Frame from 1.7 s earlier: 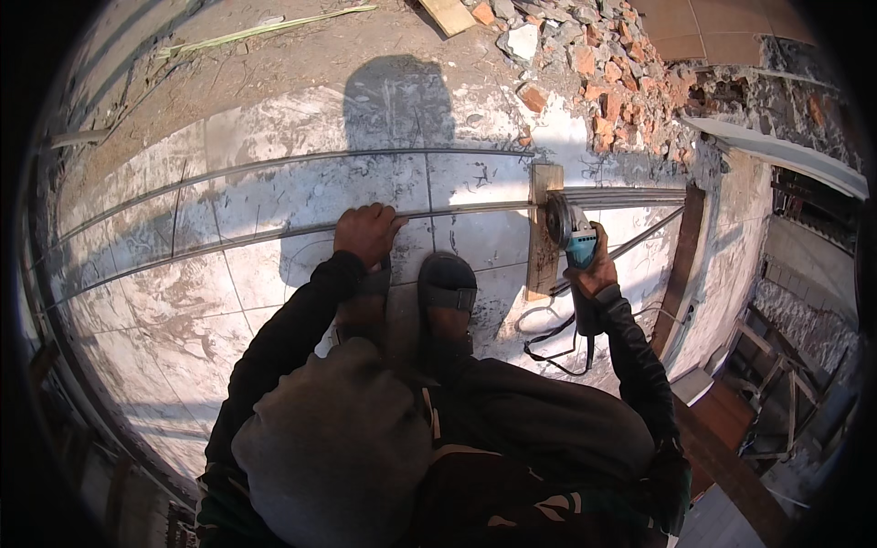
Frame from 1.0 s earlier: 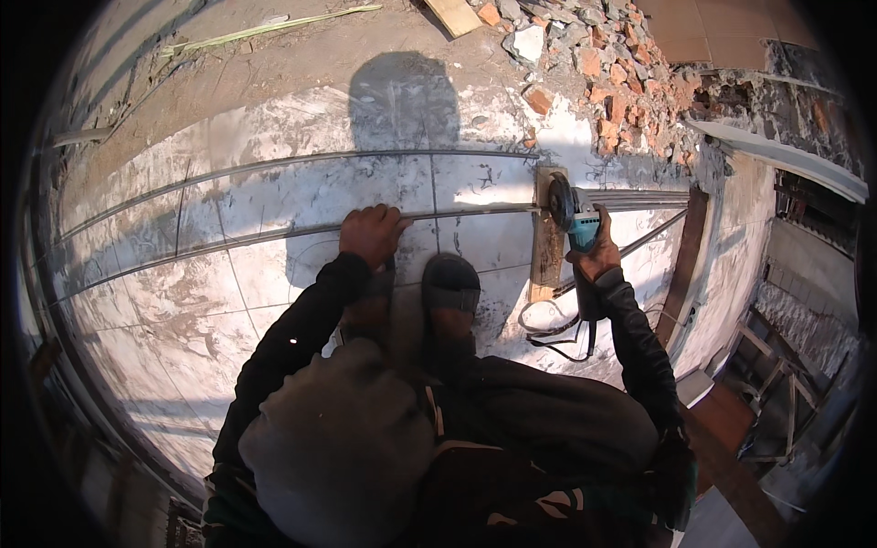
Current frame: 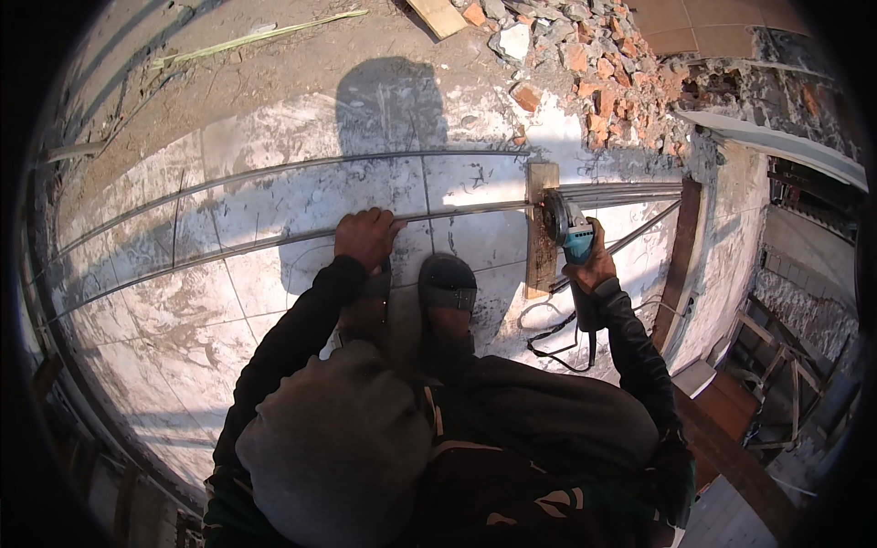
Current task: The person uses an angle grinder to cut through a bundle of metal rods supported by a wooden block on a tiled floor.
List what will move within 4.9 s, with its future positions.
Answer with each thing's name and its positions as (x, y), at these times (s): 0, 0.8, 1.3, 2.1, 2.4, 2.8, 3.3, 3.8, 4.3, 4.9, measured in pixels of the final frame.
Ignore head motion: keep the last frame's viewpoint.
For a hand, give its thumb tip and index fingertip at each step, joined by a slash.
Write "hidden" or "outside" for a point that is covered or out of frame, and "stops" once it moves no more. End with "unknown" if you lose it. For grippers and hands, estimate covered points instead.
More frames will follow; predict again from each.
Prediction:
teal angle grinder: (575, 240) (575, 231) (574, 238) (574, 228) (574, 235) (576, 238) (574, 225) (575, 229) (590, 221) (578, 232)
right hand: (568, 267)/(589, 217) (564, 256)/(590, 208) (564, 264)/(590, 216) (563, 253)/(591, 199) (565, 264)/(592, 206) (565, 267)/(590, 212) (563, 251)/(590, 199) (565, 254)/(591, 199) (576, 251)/(605, 194) (564, 262)/(592, 208)

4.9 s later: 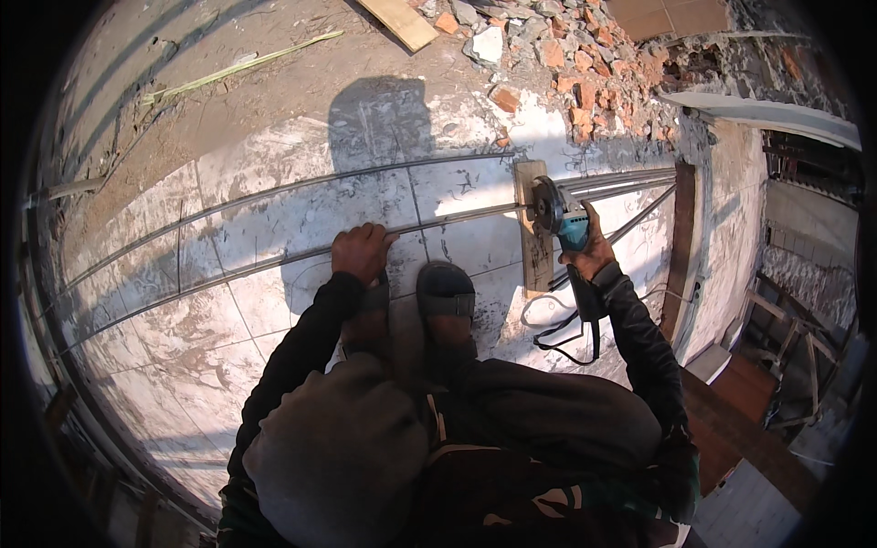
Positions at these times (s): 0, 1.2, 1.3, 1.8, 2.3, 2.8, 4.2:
teal angle grinder: (571, 227) (581, 233) (585, 234) (586, 242) (608, 283) (604, 282) (576, 356)
left hand: (393, 238)/(378, 239) (394, 237)/(378, 239) (392, 237)/(376, 240) (384, 237)/(369, 241) (374, 233)/(360, 237) (372, 233)/(359, 235) (365, 229)/(351, 230)
right hand: (560, 259)/(583, 202) (566, 260)/(595, 220) (571, 259)/(599, 229) (572, 256)/(577, 254) (610, 278)/(595, 276) (604, 278)/(588, 279) (570, 342)/(570, 361)

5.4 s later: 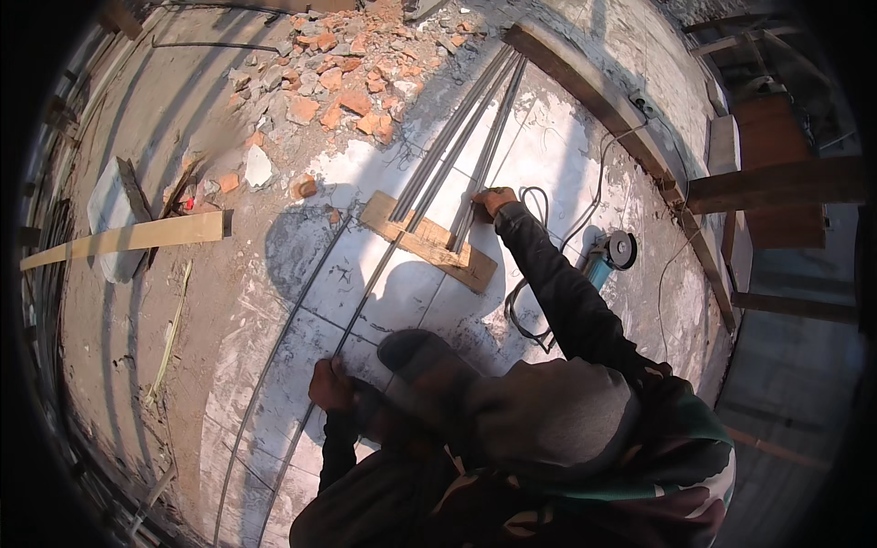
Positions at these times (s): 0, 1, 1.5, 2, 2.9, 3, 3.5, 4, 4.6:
long U-bent metal rod: (304, 421) (297, 445) (324, 444) (339, 428) (365, 356) (365, 354) (359, 377) (364, 373) (353, 362)
small bunch of short cut metal rods: (485, 159) (465, 148) stops
left hand: (338, 357)/(334, 366) (339, 384)/(330, 390) (362, 388)/(355, 391) (312, 475)/(311, 482) (368, 361)/(363, 365) (369, 361)/(364, 362) (321, 401)/(316, 397) (337, 419)/(339, 419) (333, 408)/(331, 406)
right hand: (471, 194)/(477, 200) (409, 217)/(427, 221) (373, 386)/(368, 369) (402, 307)/(421, 292) (389, 312)/(399, 292) (392, 312)/(401, 291) (379, 333)/(375, 318) (445, 422)/(434, 410) (410, 385)/(406, 376)

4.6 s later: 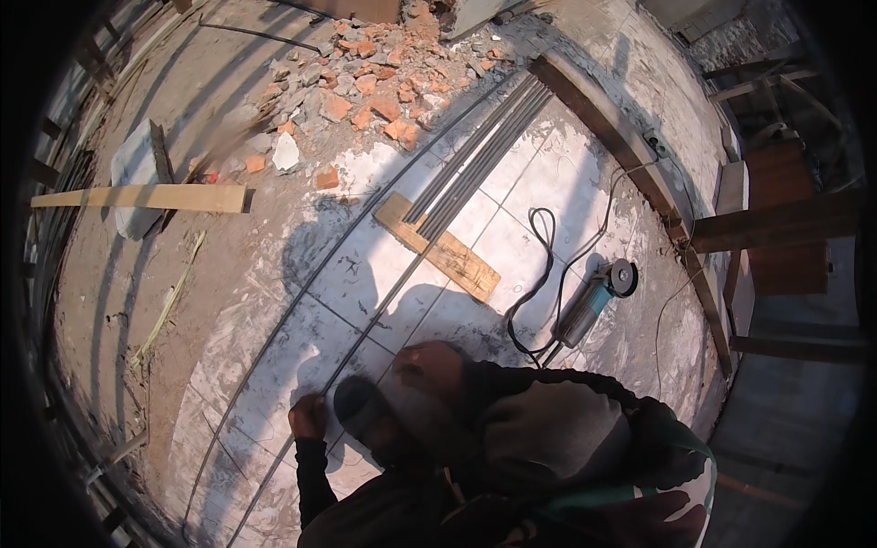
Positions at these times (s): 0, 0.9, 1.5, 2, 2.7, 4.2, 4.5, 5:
teal angle grinder: (593, 299) (591, 295) (596, 292) (522, 262) (521, 273) (513, 250) (503, 234) (498, 233)
long U-bent metal rod: (348, 356) (338, 374) (352, 356) (352, 356) (352, 356) (352, 356) (322, 396) (321, 398)
left hand: (321, 398)/(319, 397) (328, 387)/(322, 385) (347, 347)/(343, 330) (510, 349)/(481, 295) (514, 367)/(502, 323) (488, 339)/(468, 319) (378, 345)/(368, 342) (370, 341)/(362, 341)
right hand: (403, 380)/(400, 371) (572, 306)/(580, 314) (587, 294)/(587, 296) (509, 274)/(520, 248) (537, 279)/(507, 275) (506, 272)/(509, 226) (510, 264)/(489, 208) (506, 263)/(490, 211)

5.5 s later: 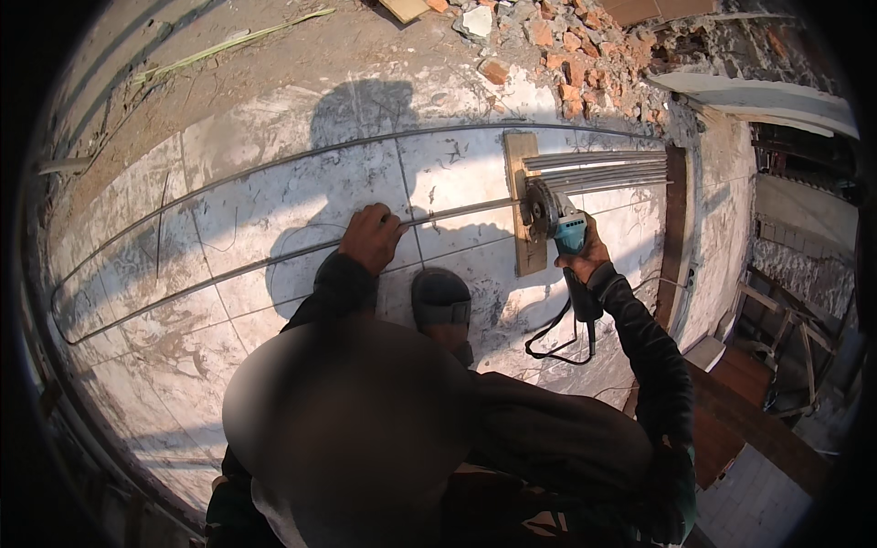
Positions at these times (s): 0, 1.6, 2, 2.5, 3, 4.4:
right hand: (558, 261)/(576, 214) (551, 260)/(573, 216) (552, 260)/(572, 214) (564, 253)/(575, 207) (550, 245)/(570, 202) (557, 265)/(573, 240)

